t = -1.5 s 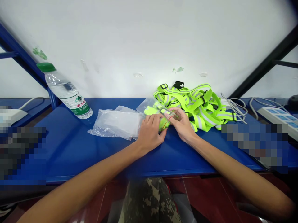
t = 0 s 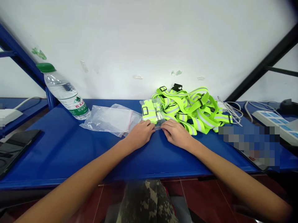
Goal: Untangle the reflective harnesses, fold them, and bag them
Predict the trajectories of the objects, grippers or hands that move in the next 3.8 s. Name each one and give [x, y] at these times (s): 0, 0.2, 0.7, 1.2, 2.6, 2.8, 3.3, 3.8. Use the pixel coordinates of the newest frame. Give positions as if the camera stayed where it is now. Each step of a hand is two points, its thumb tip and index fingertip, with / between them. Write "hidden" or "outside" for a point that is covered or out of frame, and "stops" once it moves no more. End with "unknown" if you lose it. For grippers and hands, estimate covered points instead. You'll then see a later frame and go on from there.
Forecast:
clear zip bag with folded neon harness: [152, 113] [152, 112] [151, 113] [151, 113] [154, 116] [153, 119] [154, 121] [155, 123]
left hand: [154, 130]/[153, 130] [153, 131]/[151, 131] [145, 132]/[151, 133] [146, 134]/[149, 134] [156, 91]/[152, 93] [157, 97]/[154, 99] [152, 97]/[154, 103] [159, 99]/[157, 102]
right hand: [164, 129]/[160, 130] [163, 130]/[159, 129] [161, 132]/[156, 132] [161, 132]/[157, 133] [174, 106]/[173, 105] [172, 108]/[172, 113] [173, 107]/[173, 112] [170, 108]/[169, 110]

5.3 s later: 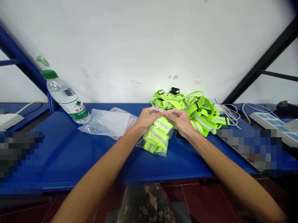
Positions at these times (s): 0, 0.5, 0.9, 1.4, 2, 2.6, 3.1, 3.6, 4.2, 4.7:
clear zip bag with folded neon harness: [157, 134] [159, 135] [159, 137] [153, 131] [154, 131] [160, 127] [160, 129] [158, 121] [160, 122] [151, 119]
left hand: [167, 113]/[165, 113] [164, 111]/[163, 113] [162, 109]/[162, 118] [152, 103]/[153, 112] [153, 101]/[154, 110] [160, 112]/[156, 120] [160, 112]/[157, 121] [147, 101]/[150, 113] [154, 105]/[155, 119] [145, 98]/[143, 114]
right hand: [164, 113]/[164, 114] [163, 115]/[165, 118] [162, 117]/[163, 120] [165, 115]/[167, 122] [155, 125]/[157, 126] [160, 115]/[163, 121] [162, 111]/[166, 122] [166, 109]/[164, 115] [164, 109]/[164, 114] [152, 118]/[153, 113]

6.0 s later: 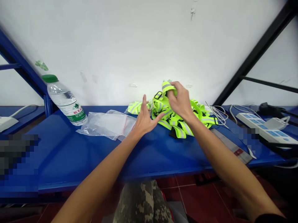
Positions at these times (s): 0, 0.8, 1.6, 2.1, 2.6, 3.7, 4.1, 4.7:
neon reflective harness with black buckle: [170, 107] [160, 121] [165, 113] [164, 116] [162, 118] [157, 127] [158, 113] [157, 123]
left hand: [162, 114]/[144, 94] [149, 118]/[141, 96] [142, 113]/[149, 112] [146, 111]/[147, 106] [142, 103]/[139, 105] [126, 96]/[124, 95] [118, 97]/[112, 94] [150, 124]/[148, 117]
right hand: [170, 92]/[166, 86] [174, 124]/[174, 116] [171, 79]/[171, 75] [170, 84]/[174, 87] [172, 90]/[174, 89] [163, 117]/[160, 116] [236, 63]/[232, 59] [185, 94]/[184, 87]

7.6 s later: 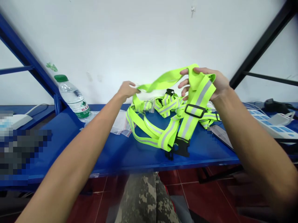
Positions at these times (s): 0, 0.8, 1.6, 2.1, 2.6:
neon reflective harness with black buckle: [170, 118] [171, 103] [166, 105] [160, 119] [159, 117]
left hand: [146, 98]/[140, 90] [149, 89]/[147, 78] [134, 92]/[128, 93] [134, 97]/[136, 96] [131, 97]/[135, 97]
right hand: [193, 71]/[181, 76] [203, 73]/[203, 73] unknown

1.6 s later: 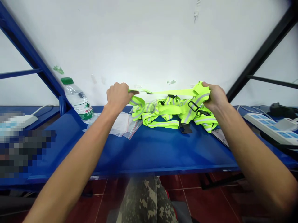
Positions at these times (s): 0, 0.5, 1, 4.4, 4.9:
neon reflective harness with black buckle: [169, 108] [162, 122] [161, 120] [156, 110] [156, 114]
left hand: [138, 94]/[131, 95] [137, 99]/[139, 98] [134, 100]/[138, 99] [154, 97]/[151, 94] [154, 99]/[152, 100]

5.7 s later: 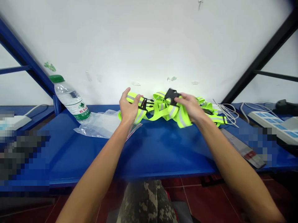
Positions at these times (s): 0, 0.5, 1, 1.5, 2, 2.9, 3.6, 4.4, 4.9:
neon reflective harness with black buckle: [159, 109] [157, 113] [157, 115] [156, 116] [150, 112] [162, 105] [165, 113] [169, 93] [171, 95]
left hand: [140, 95]/[131, 88] [143, 97]/[134, 90] [146, 101]/[141, 94] [150, 102]/[142, 95] [130, 93]/[122, 81] [125, 82]/[121, 81] [133, 107]/[134, 101] [128, 74]/[123, 72] [135, 66]/[129, 66]
right hand: [175, 98]/[175, 97] [164, 108]/[161, 108] [161, 113]/[160, 114] [161, 114]/[159, 115] [181, 123]/[188, 125] [214, 96]/[218, 97] [207, 104]/[198, 101] [242, 99]/[233, 94] [238, 97]/[237, 84]

